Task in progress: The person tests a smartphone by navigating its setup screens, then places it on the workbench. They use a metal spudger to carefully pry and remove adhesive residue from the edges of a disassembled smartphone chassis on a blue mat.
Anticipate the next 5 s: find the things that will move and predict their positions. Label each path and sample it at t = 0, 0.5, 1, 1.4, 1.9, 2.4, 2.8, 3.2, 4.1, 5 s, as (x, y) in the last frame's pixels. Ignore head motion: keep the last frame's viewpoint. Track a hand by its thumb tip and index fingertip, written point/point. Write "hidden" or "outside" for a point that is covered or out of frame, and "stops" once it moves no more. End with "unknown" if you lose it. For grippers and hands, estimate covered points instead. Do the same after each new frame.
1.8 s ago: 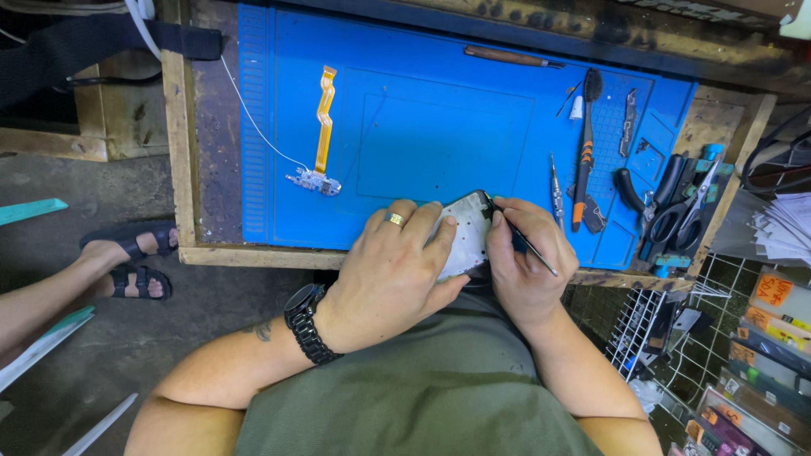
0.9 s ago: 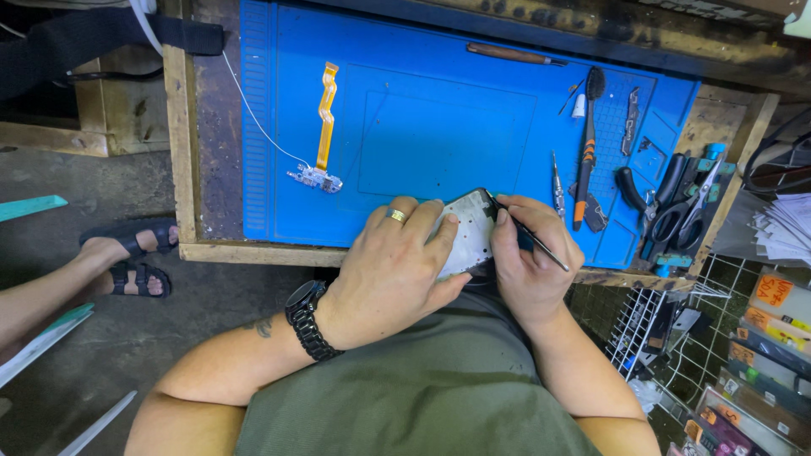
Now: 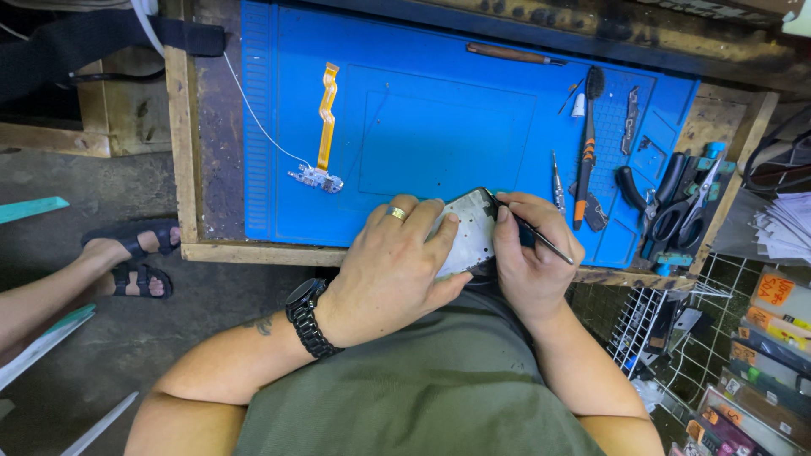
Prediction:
smartphone chassis: (444, 241) (443, 242) (443, 242) (452, 242) (465, 216) (453, 246) (443, 247) (446, 245) (438, 240) (436, 238)
black metal spudger / tweezers: (535, 232) (542, 229) (531, 225) (559, 223) (554, 245) (569, 234) (533, 258) (537, 254) stops
left hand: (461, 281)/(453, 217) (460, 281)/(451, 216) (461, 281)/(453, 218) (459, 287)/(452, 218) (477, 259)/(496, 234) (478, 196)/(473, 196) (484, 190)/(473, 191) (483, 179)/(472, 180) (433, 181)/(434, 177) (426, 156)/(423, 156)
right hand: (502, 210)/(512, 207) (507, 210)/(515, 205) (499, 208)/(507, 203) (524, 209)/(536, 205) (519, 249)/(530, 235) (532, 223)/(548, 217) (502, 236)/(517, 234) stops

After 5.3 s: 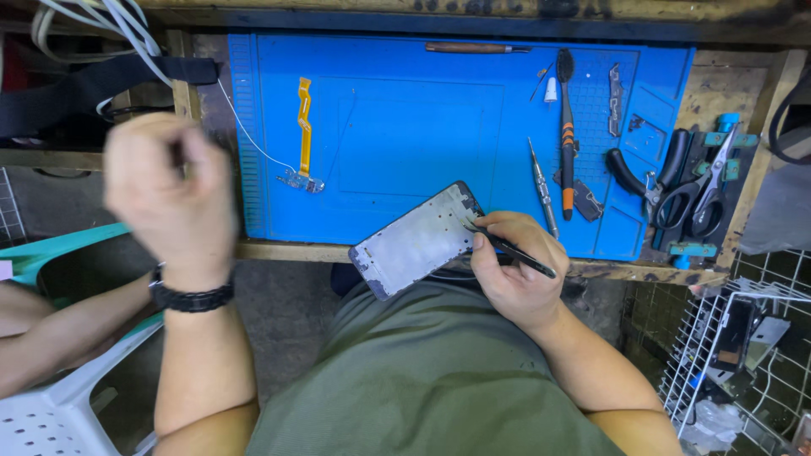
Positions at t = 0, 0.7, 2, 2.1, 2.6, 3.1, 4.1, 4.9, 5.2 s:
smartphone chassis: (417, 241) (414, 243) (441, 243) (442, 243) (419, 236) (413, 237) (432, 225) stops
black metal spudger / tweezers: (512, 251) (512, 251) (532, 227) (536, 224) (535, 230) (523, 231) (555, 235) stops
left hand: (186, 146)/(186, 143) (364, 207)/(365, 193) (439, 287)/(445, 225) (432, 288)/(444, 231) (417, 270)/(435, 228) (417, 272)/(433, 227) (433, 266)/(452, 233) stops
right hand: (477, 234)/(491, 229) (476, 235)/(490, 228) (498, 219)/(512, 204) (498, 220)/(511, 204) (501, 219)/(508, 211) (492, 216)/(499, 209) (525, 223)/(533, 216) stops

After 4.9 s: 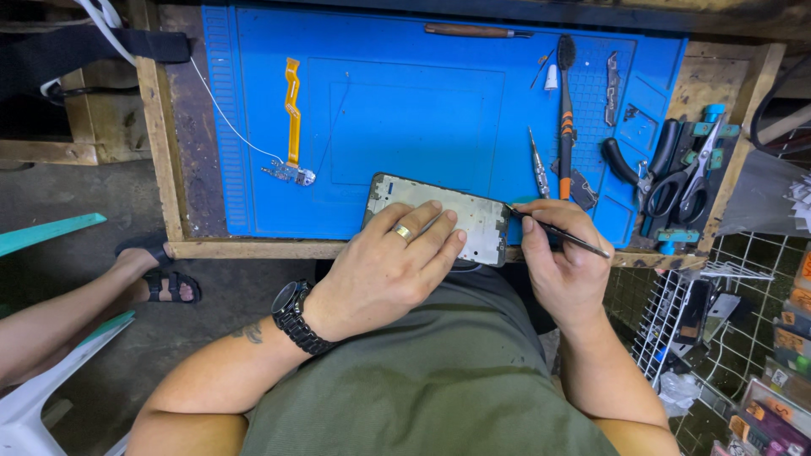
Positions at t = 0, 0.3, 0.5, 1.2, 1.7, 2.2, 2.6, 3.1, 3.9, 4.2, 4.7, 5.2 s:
smartphone chassis: (436, 219) (436, 220) (435, 221) (434, 222) (435, 221) (428, 221) (421, 217) (394, 207) (397, 212) (421, 227) (441, 247) (433, 277)
black metal spudger / tweezers: (558, 232) (559, 231) (560, 230) (556, 234) (546, 234) (539, 232) (495, 221) (444, 206) (423, 196) (439, 180) (540, 238) (534, 230)
left hand: (436, 262)/(456, 230) (435, 263)/(455, 232) (436, 262)/(456, 233) (439, 263)/(454, 234) (436, 265)/(454, 232) (434, 262)/(449, 232) (430, 264)/(445, 232) (427, 268)/(439, 242) (426, 271)/(440, 242) (426, 271)/(437, 246) (420, 279)/(433, 258) (427, 295)/(447, 274)
right hand: (527, 218)/(535, 213) (528, 218)/(536, 213) (529, 217)/(538, 212) (522, 219)/(531, 216) (515, 219)/(522, 216) (504, 215)/(507, 211) (462, 208)/(461, 202) (411, 197)/(408, 187) (396, 194)/(392, 185) (409, 183)/(405, 174) (499, 241)/(498, 230) (503, 224)/(506, 213)

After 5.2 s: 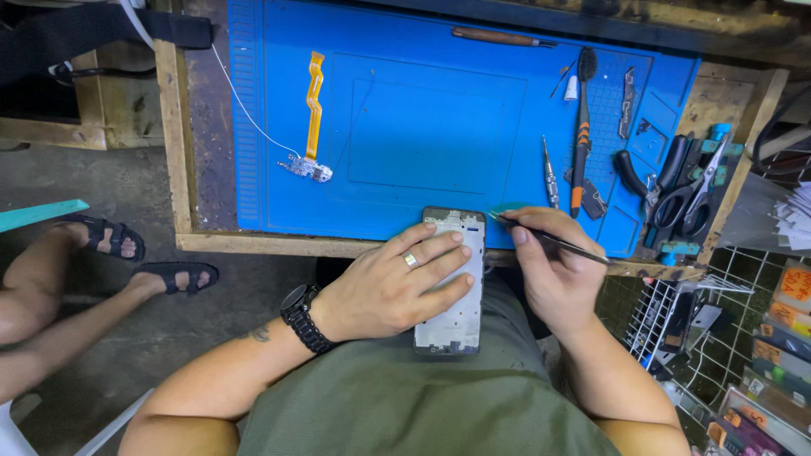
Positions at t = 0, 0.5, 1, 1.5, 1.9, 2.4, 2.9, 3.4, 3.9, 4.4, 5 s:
smartphone chassis: (451, 280) (448, 280) (445, 279) (443, 282) (442, 282) (440, 282) (442, 282) (443, 281) (442, 282) (443, 280) (449, 311)
black metal spudger / tweezers: (550, 238) (535, 244) (511, 230) (481, 224) (478, 221) (482, 221) (477, 227) (476, 228) (476, 227) (476, 229) (582, 261)
left hand: (444, 298)/(466, 277) (439, 298)/(460, 275) (437, 298)/(458, 273) (435, 301)/(458, 271) (436, 298)/(457, 271) (434, 300)/(457, 270) (435, 298)/(458, 270) (435, 295)/(458, 269) (434, 297)/(457, 269) (437, 294)/(459, 268) (433, 334)/(470, 297)
right hand: (519, 231)/(524, 220) (506, 231)/(511, 223) (485, 224)/(484, 218) (455, 217)/(449, 210) (451, 218)/(446, 212) (456, 216)/(451, 208) (450, 221)/(446, 213) (449, 226)/(444, 216) (450, 221)/(446, 213) (447, 226)/(445, 219) (535, 259)/(517, 250)

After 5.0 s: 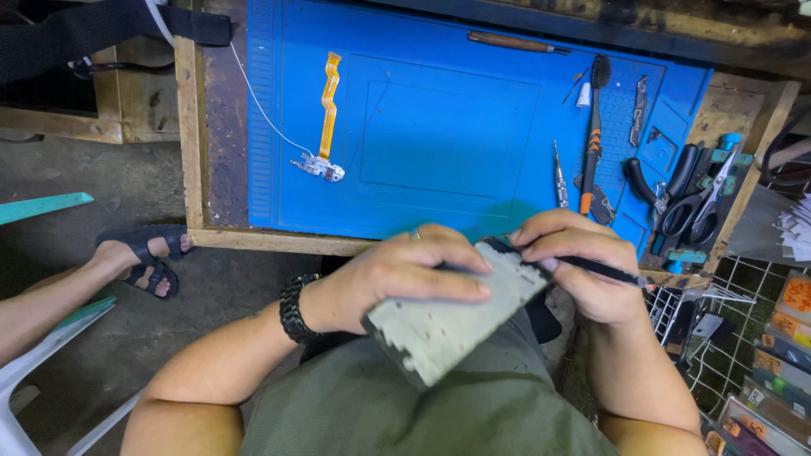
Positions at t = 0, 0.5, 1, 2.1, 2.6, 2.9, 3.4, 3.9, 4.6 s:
smartphone chassis: (459, 312) (455, 225) (441, 243) stops
black metal spudger / tweezers: (593, 266) (558, 273) (566, 278) (553, 261) (556, 246) (555, 250) (555, 251) (549, 251) (560, 269)
left hand: (443, 334)/(482, 299) (414, 256)/(368, 146) (436, 273)/(458, 240) (433, 277)/(452, 244) stops
right hand: (545, 262)/(528, 253) (531, 249)/(531, 237) (534, 253)/(536, 241) (520, 238)/(527, 234) (521, 234)/(526, 228) (518, 236)/(523, 232) (522, 238)/(524, 231) (514, 236)/(519, 230) (524, 249)/(531, 242)

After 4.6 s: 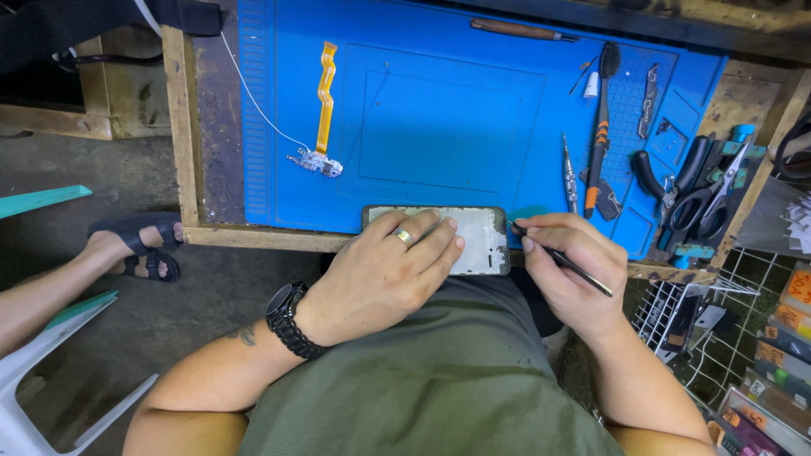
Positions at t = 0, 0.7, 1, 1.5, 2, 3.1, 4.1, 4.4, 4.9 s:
smartphone chassis: (436, 239) (434, 238) (436, 239) (455, 200) (468, 200) (469, 153) (466, 147) stops
black metal spudger / tweezers: (563, 261) (578, 276) (596, 248) (643, 233) (582, 227) (650, 189) (637, 213) (681, 174) (706, 197)
left hand: (434, 269)/(452, 236) (432, 266)/(451, 235) (432, 269)/(451, 241) (451, 235)/(474, 209) (467, 239)/(493, 202) (457, 202)/(493, 125) (409, 59)/(412, 33) (394, 59)/(392, 34) (440, 118)/(436, 77)
right hand: (526, 241)/(534, 234) (537, 259)/(543, 254) (565, 227)/(575, 216) (603, 214)/(616, 199) (548, 211)/(560, 191) (603, 188)/(659, 152) (603, 191)/(617, 191) (649, 177)/(667, 163) (667, 167)/(672, 164)

